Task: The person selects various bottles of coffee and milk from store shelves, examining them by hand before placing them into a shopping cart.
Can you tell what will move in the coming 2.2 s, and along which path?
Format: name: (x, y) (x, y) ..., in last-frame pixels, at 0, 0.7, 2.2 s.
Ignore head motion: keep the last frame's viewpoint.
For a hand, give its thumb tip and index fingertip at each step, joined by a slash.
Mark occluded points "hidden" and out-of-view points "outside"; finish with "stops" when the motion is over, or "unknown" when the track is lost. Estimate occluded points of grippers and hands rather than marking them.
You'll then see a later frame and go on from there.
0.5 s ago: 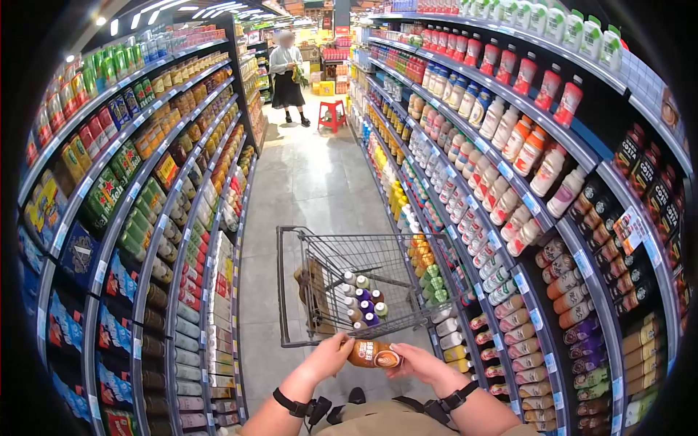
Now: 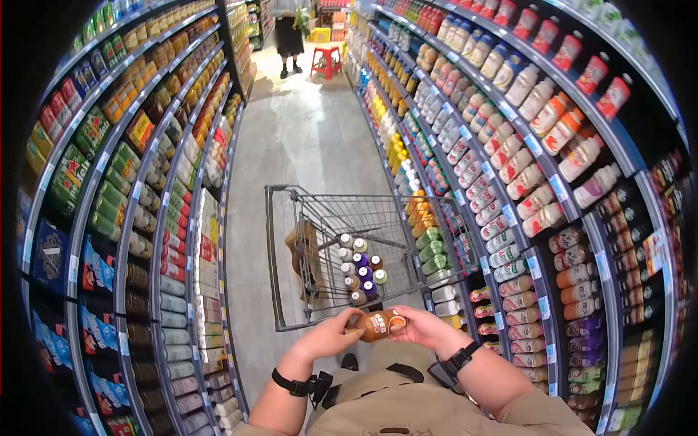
brown coffee bottle: (376, 325) (369, 253) (375, 267)
light green bottle with white cap: (380, 277) hidden (384, 259)
left hand: (365, 332)/(361, 316) (372, 239)/(364, 238) (380, 280)/(373, 277)
right hand: (397, 309)/(385, 311) (388, 243)/(381, 248) (380, 273)/(375, 276)

